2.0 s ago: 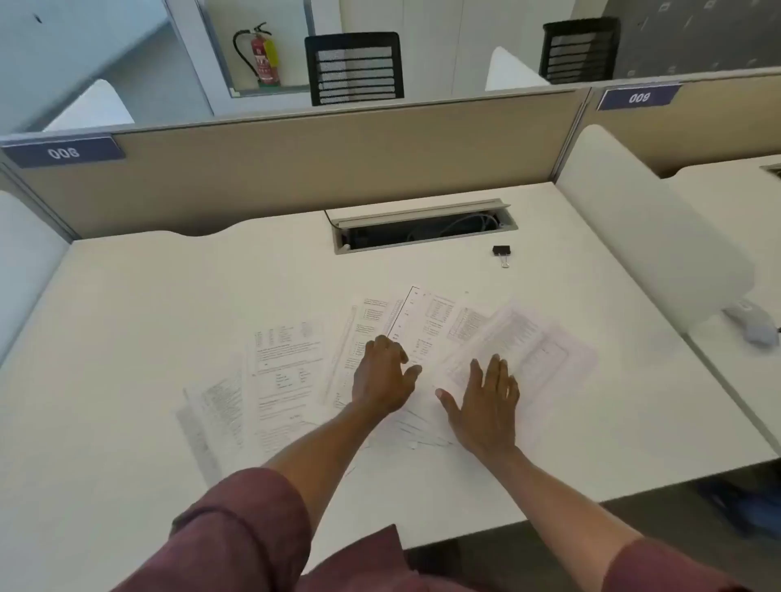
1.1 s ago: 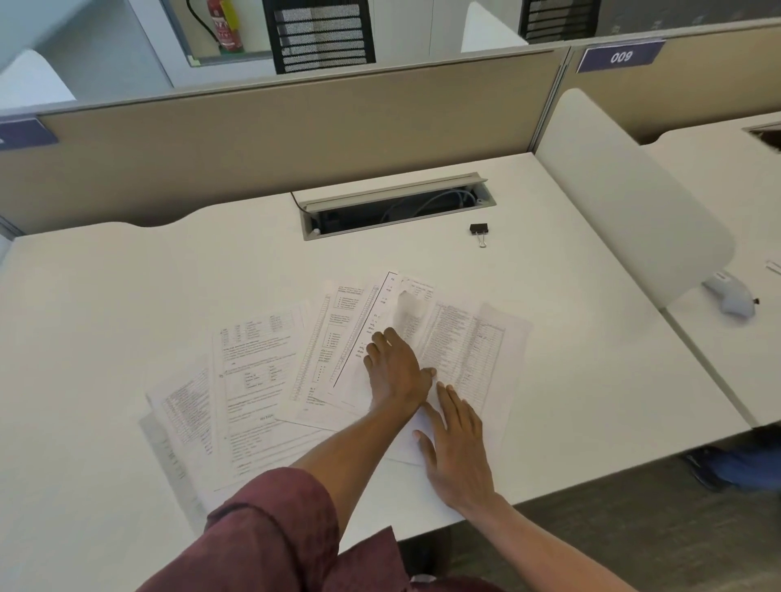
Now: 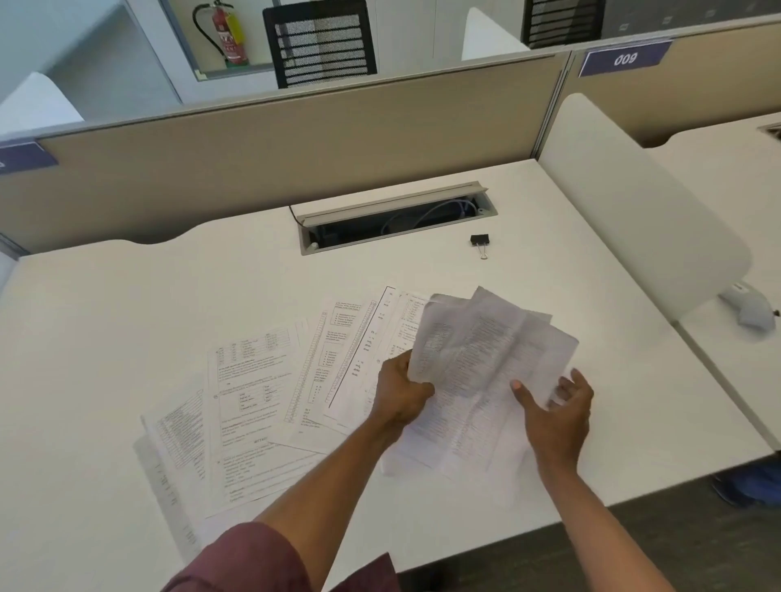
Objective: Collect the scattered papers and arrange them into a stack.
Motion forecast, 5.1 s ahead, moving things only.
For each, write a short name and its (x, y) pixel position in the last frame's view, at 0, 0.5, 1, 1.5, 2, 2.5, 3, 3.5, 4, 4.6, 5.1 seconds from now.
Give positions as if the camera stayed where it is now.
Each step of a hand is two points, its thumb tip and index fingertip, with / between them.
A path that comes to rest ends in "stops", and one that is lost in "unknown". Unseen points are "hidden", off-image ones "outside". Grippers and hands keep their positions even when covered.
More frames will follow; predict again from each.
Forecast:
stack of printed papers: (482, 385) (490, 389) (485, 395) (488, 395) (476, 390) (496, 382) (495, 383) (471, 390) (465, 395) (455, 397) (451, 389)
printed sheet with dark border: (384, 342) (384, 342) (400, 337) (408, 348) hidden hidden hidden hidden hidden hidden hidden
printed sheet with text columns: (325, 366) (325, 366) (325, 366) (325, 366) (325, 366) (325, 366) (324, 373) (326, 371) (339, 373) (345, 370) (357, 350)
left hand: (431, 394)/(435, 369) (430, 363)/(424, 357) (400, 372)/(359, 332) (415, 361)/(407, 346) (426, 383)/(430, 370) (374, 352)/(347, 348) (396, 371)/(344, 348) (366, 367)/(335, 344) (352, 367)/(319, 357) (335, 366)/(322, 353) (375, 361)/(376, 343)
right hand: (509, 386)/(565, 374) (501, 394)/(519, 377) (490, 396)/(509, 380) (498, 395)/(511, 371) (493, 390)/(501, 365) (506, 391)/(515, 367) (506, 390)/(509, 377) (487, 396)/(497, 367) (480, 401)/(490, 372) (472, 402)/(482, 376) (470, 398)/(484, 373)

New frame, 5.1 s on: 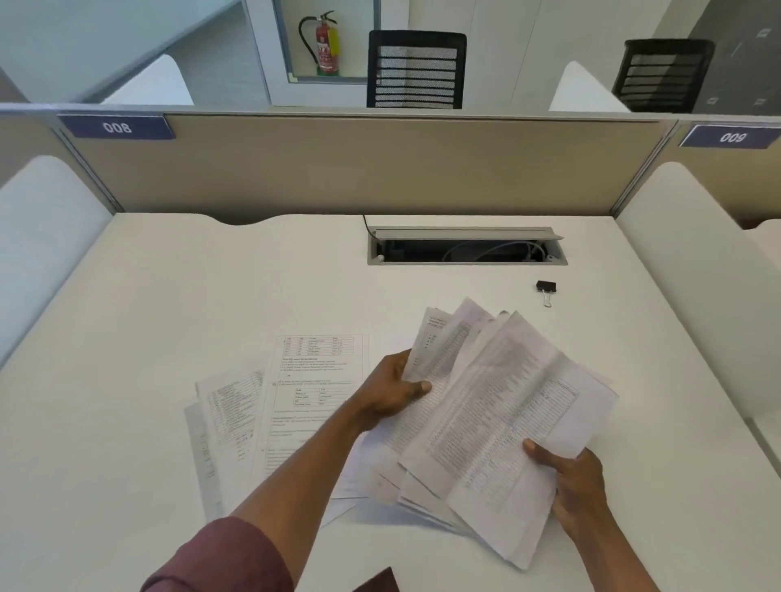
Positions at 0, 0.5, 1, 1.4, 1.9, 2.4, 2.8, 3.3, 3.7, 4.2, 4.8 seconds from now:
stack of printed papers: (503, 433) (495, 428) (529, 395) (535, 402) (537, 404) (520, 430) (501, 431) (483, 435) (465, 443) (428, 468) (410, 427)
printed sheet with diagram: hidden (406, 434) (406, 434) (406, 434) (406, 434) (412, 404) (408, 404) (410, 413) hidden hidden hidden
left hand: (431, 386)/(433, 368) (460, 387)/(459, 378) (466, 386)/(465, 364) (464, 402)/(462, 390) (478, 408)/(464, 392) (412, 404)/(356, 382) (406, 420)/(354, 380) (422, 377)/(420, 408) (434, 417)/(430, 393) (399, 429)/(374, 388) (301, 420)/(262, 417)
right hand: (521, 448)/(539, 424) (513, 443)/(529, 410) (544, 418)/(569, 394) (534, 441)/(558, 416) (535, 433)/(553, 425) (528, 446)/(543, 433) (512, 448)/(527, 429) (498, 451)/(506, 430) (489, 437)/(497, 414) (447, 444)/(447, 417) (428, 429)/(437, 409)

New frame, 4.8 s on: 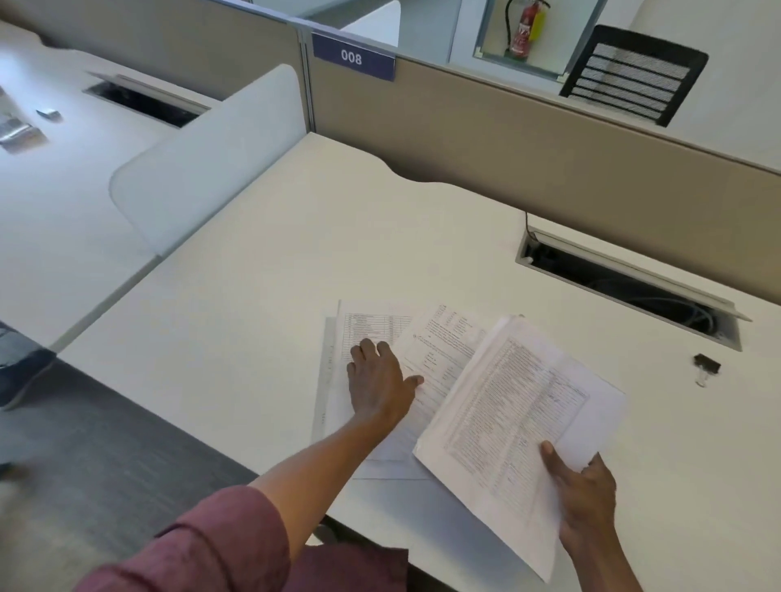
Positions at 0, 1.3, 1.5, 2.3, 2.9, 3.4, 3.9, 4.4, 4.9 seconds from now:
stack of printed papers: (519, 433) (487, 424) (459, 426) (464, 409) (500, 414) (473, 415) (480, 452) (470, 436) (499, 435)
printed sheet with questions: (433, 366) (457, 361) hidden hidden hidden hidden hidden hidden hidden
printed sheet with short table: (372, 385) (372, 385) (372, 385) (365, 372) (374, 375) (400, 378) (446, 411) hidden hidden
grayish printed sheet: (325, 378) (325, 378) (325, 378) (325, 378) (325, 378) (325, 378) (325, 378) (325, 378) (416, 374)
left hand: (418, 376)/(385, 358) (437, 402)/(441, 398) (411, 416)/(416, 408) (370, 387)/(311, 335) (347, 360)/(344, 346) (406, 371)/(409, 344) (449, 404)/(459, 378) (446, 396)/(451, 376) (410, 374)/(367, 350)
right hand: (540, 444)/(553, 430) (513, 434)/(532, 421) (487, 430)/(509, 411) (480, 419)/(493, 402) (507, 428)/(516, 409) (504, 430)/(516, 408) (506, 451)/(517, 426) (502, 443)/(510, 419) (509, 443)/(530, 423)

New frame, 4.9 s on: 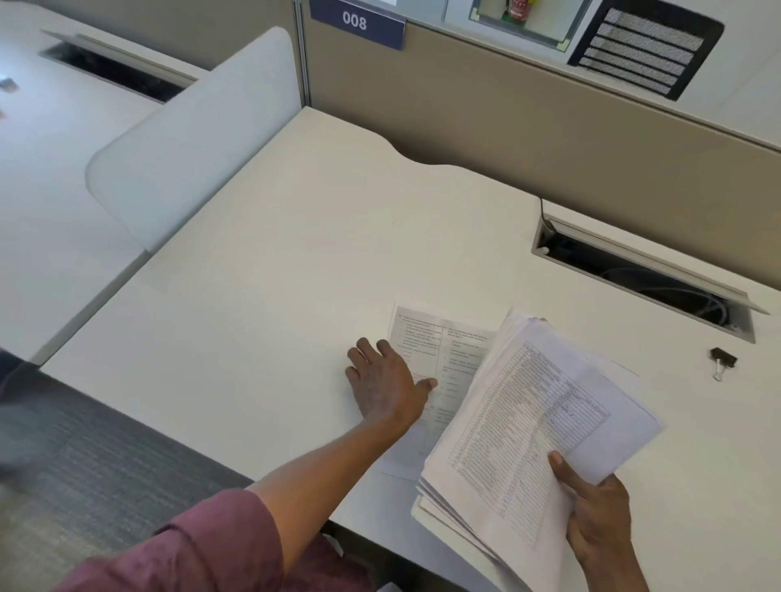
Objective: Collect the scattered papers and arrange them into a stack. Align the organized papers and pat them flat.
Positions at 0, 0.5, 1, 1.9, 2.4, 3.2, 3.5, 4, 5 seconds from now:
stack of printed papers: (531, 446) (530, 449) (508, 454) (548, 355) (538, 382) (534, 382) (541, 377) (534, 382) (540, 383)
left hand: (432, 380)/(385, 355) (409, 392)/(388, 342) (464, 366)/(453, 405) (480, 339)/(463, 359) (484, 365)/(478, 339) (485, 365)/(487, 336) (487, 361)/(491, 333) (468, 363)/(481, 350) (488, 386)/(481, 366)
right hand: (544, 456)/(562, 432) (553, 460)/(572, 436) (536, 458)/(549, 443) (557, 405)/(575, 402) (548, 412)/(577, 394) (545, 407)/(576, 387) (557, 400)/(578, 395) (545, 400)/(565, 394) (531, 409)/(554, 403)

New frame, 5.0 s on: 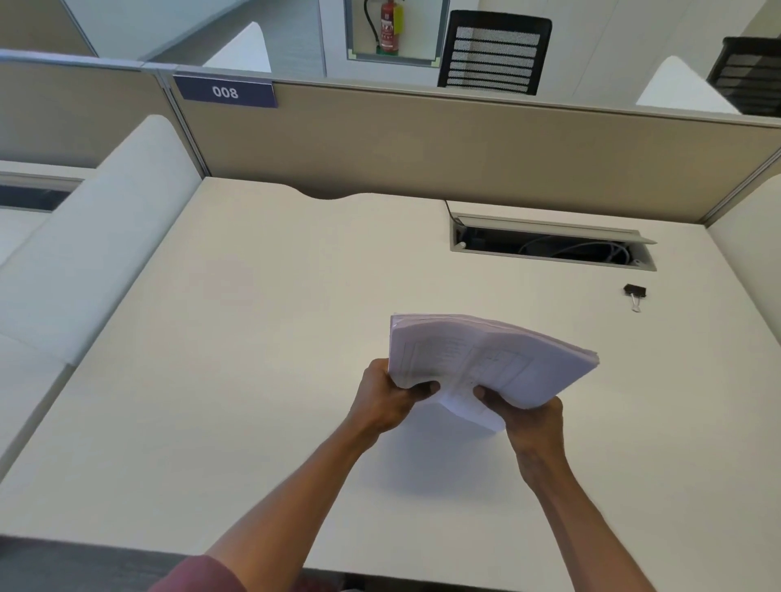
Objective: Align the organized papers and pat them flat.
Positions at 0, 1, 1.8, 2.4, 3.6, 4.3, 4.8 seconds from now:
stack of printed papers: (478, 366) (426, 340) (460, 374) (461, 369) (474, 396) (453, 392) (455, 428)
left hand: (435, 385)/(425, 368) (423, 384)/(410, 374) (396, 345)/(390, 331) (397, 370)/(392, 360) (395, 407)/(397, 392) (433, 396)/(428, 382) (427, 418)/(427, 410)
right hand: (477, 392)/(495, 380) (499, 415)/(500, 396) (512, 391)/(531, 381) (495, 398)/(520, 377) (511, 428)/(518, 403) (487, 443)/(505, 417) (488, 420)/(490, 401)

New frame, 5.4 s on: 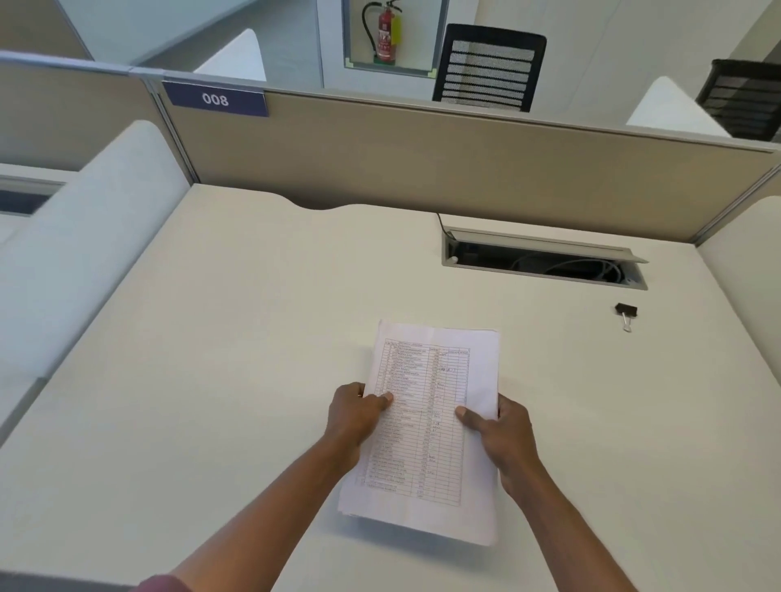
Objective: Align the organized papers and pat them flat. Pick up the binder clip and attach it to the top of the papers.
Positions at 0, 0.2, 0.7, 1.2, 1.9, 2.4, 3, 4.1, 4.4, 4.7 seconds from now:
stack of printed papers: (427, 427) (424, 418) (422, 413) (424, 408) (422, 407) (422, 407) (416, 393) stops
left hand: (391, 397)/(384, 398) (384, 386)/(380, 384) (381, 388)/(369, 389) (404, 376)/(367, 374) (412, 379)/(369, 371) (414, 384)/(371, 373) (441, 385)/(394, 351) (588, 468)/(558, 371) stops
right hand: (456, 407)/(464, 395) (453, 395)/(459, 384) (442, 381)/(463, 378) (448, 379)/(477, 378) (443, 390)/(476, 372) (443, 390)/(471, 373) (465, 382)/(495, 367) (634, 323)/(648, 310) (617, 311)/(625, 298) (618, 313)/(619, 305)

